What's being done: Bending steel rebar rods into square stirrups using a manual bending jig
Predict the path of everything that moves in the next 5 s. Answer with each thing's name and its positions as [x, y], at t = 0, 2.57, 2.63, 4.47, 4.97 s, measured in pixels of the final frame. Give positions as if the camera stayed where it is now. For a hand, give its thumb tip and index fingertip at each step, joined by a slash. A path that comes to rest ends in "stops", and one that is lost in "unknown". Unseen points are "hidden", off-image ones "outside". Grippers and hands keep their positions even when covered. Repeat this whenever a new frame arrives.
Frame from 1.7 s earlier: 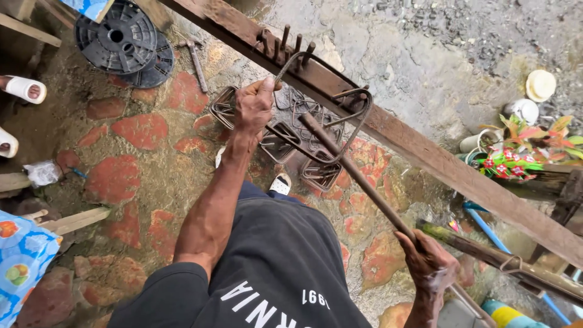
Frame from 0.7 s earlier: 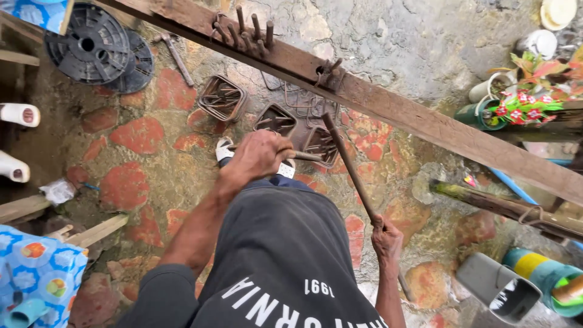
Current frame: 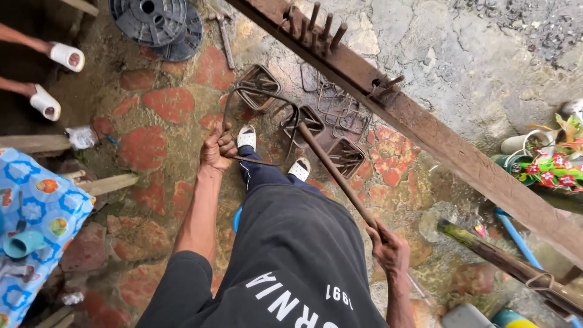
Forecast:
metal bending pipe: [361, 210] hidden [216, 118] hidden hidden
left hand: [220, 124]/[230, 125] [137, 188]/[141, 194] [126, 186]/[131, 190] outside outside

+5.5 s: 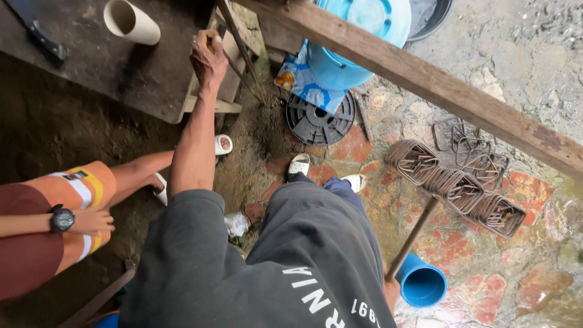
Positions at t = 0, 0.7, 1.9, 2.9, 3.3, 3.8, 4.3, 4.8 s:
metal bending pipe: hidden [386, 244] [403, 325] [420, 306] [470, 300] outside outside outside
long steel rebar rod: [230, 62] [243, 121] [519, 197] outside outside [574, 146] [563, 145] outside
left hand: [216, 38]/[217, 37] [248, 122]/[251, 119] [513, 183]/[510, 181] outside [539, 101]/[540, 99] [507, 106]/[513, 107] [497, 106]/[490, 119] [572, 132]/[566, 139]

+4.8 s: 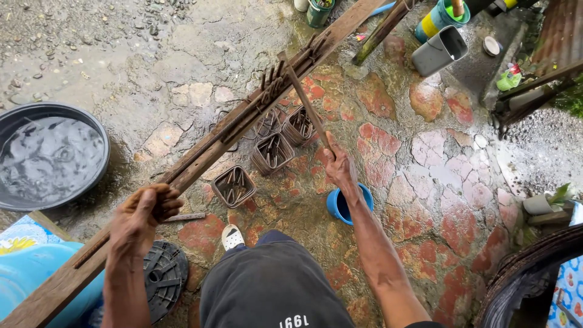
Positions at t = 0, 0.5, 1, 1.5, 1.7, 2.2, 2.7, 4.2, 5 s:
metal bending pipe: [330, 150] [341, 144] [387, 74] [406, 27] [400, 22] [403, 19] [409, 25] [409, 28] [395, 17]
long steel rebar rod: [200, 153] [219, 139] [261, 98] [252, 105] [247, 111] [248, 107] [250, 103] [245, 114] [253, 107]
left hand: [155, 193]/[167, 188] [210, 147]/[210, 139] [253, 80]/[252, 74] [285, 73]/[285, 73] [287, 77]/[284, 77] [283, 74]/[285, 76] [285, 73]/[285, 76] [278, 75]/[277, 76] [280, 73]/[282, 76]
right hand: [326, 150]/[330, 132] [335, 146]/[337, 130] [394, 89]/[389, 76] [409, 34]/[408, 24] [404, 31]/[402, 20] [405, 27]/[402, 17] [408, 33]/[405, 23] [412, 35]/[407, 25] [401, 21]/[395, 15]

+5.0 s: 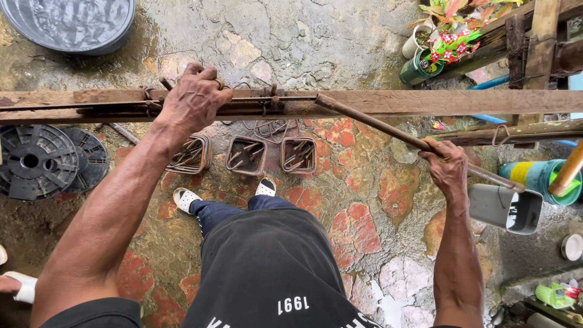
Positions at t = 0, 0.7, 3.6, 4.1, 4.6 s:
metal bending pipe: [419, 143] [412, 97] [348, 116] [361, 151] [336, 208]
long steel rebar rod: [137, 104] [127, 104] hidden hidden [211, 65]
right hand: [421, 153]/[421, 141] [416, 103]/[415, 91] [466, 147]/[471, 156] [437, 228]/[444, 232] [346, 306]/[349, 309]

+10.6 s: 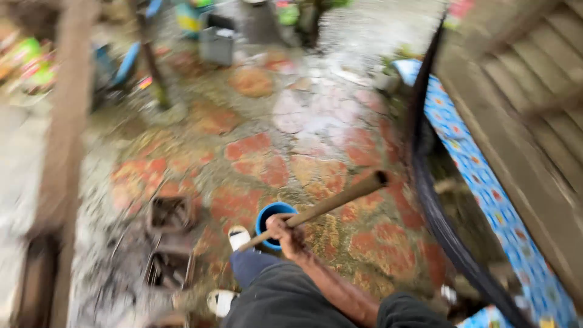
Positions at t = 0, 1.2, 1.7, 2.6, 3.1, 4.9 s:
metal bending pipe: [305, 216] [179, 106] [142, 160] [155, 180] [158, 180] [176, 219]
left hand: [52, 287]/[25, 301] outside outside outside outside outside
right hand: [272, 225]/[275, 229] [160, 138]/[180, 140] [161, 174]/[188, 170] [165, 176]/[178, 172] [156, 177]/[169, 178] [185, 213]/[186, 195]

